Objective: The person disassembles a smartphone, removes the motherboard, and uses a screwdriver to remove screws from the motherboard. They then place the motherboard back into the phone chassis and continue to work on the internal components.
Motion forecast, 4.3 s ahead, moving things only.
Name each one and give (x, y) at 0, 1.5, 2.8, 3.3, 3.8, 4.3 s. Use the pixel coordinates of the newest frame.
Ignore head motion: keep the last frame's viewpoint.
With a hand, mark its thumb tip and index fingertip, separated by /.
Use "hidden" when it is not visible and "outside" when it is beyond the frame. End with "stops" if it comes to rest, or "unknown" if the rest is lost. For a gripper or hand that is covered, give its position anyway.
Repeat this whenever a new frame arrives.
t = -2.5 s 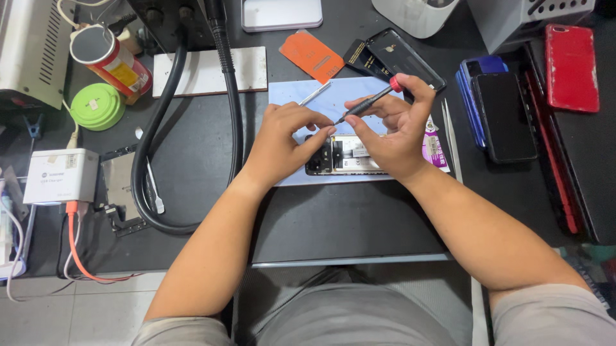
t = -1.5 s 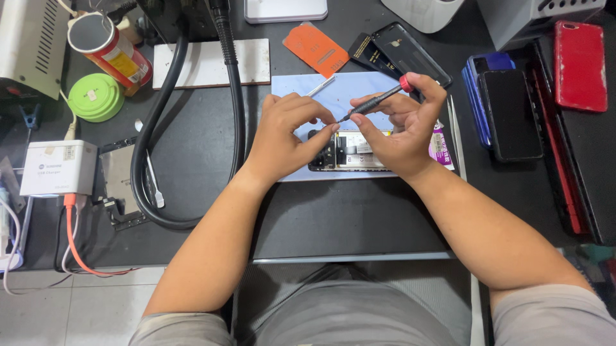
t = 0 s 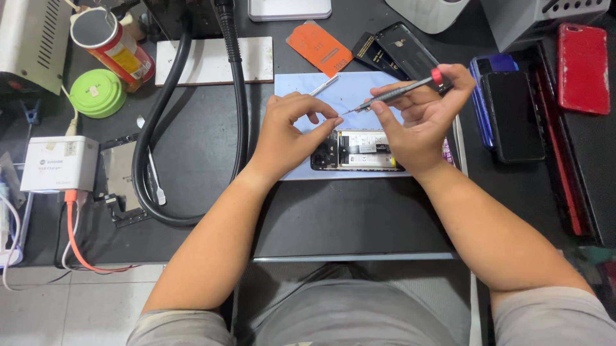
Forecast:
precision screwdriver with red cap: (397, 93) (385, 98) (359, 124) (353, 132) (347, 137) (345, 144)
left hand: (339, 124)/(333, 122) (343, 131)/(333, 121) (324, 162)/(334, 132) stops
right hand: (376, 104)/(430, 74) (363, 111)/(411, 83) (351, 135)/(372, 105) (345, 146)/(363, 116) (340, 149)/(353, 121) (339, 155)/(351, 133)

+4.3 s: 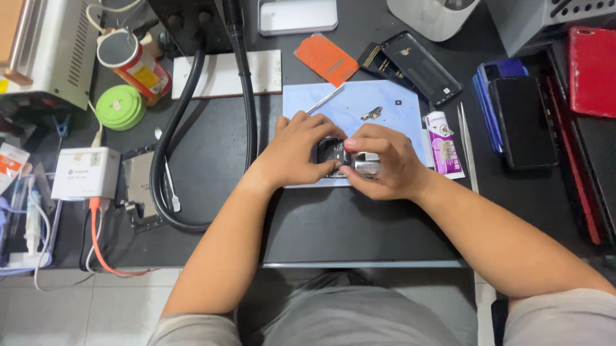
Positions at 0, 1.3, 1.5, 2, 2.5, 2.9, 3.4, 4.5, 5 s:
precision screwdriver with red cap: (347, 154) (350, 153) (350, 147) (348, 145) (367, 128) (405, 96) (408, 99) (413, 94) (404, 120)
left hand: (332, 169)/(338, 142) (338, 160)/(340, 141) (340, 161)/(339, 142) (337, 158)/(338, 138) (340, 166)/(340, 142) (352, 190)/(349, 147) (352, 182)/(355, 145) (348, 154)/(340, 126) (361, 146)/(358, 144)
right hand: (343, 164)/(352, 142) (350, 166)/(353, 144) (349, 161)/(355, 136) (347, 165)/(349, 138) (357, 145)/(376, 110) (388, 108)/(427, 71) (394, 109)/(436, 72) (396, 107)/(442, 73) (387, 134)/(434, 104)

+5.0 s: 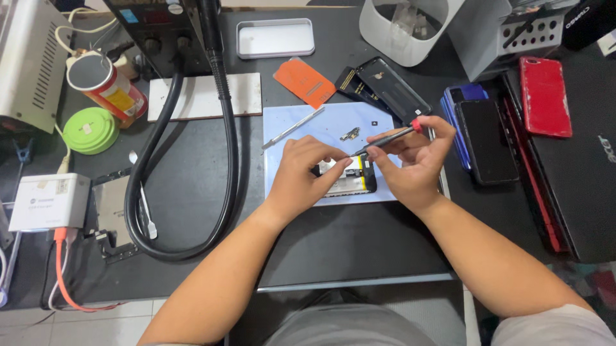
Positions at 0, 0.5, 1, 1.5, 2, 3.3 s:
precision screwdriver with red cap: (387, 138) (388, 141) (381, 150) (398, 145) (393, 146) (395, 135)
right hand: (371, 152)/(414, 124) (371, 153)/(416, 127) (365, 158)/(405, 141) (380, 152)/(430, 132) (377, 157)/(423, 133) (381, 142)/(422, 113)

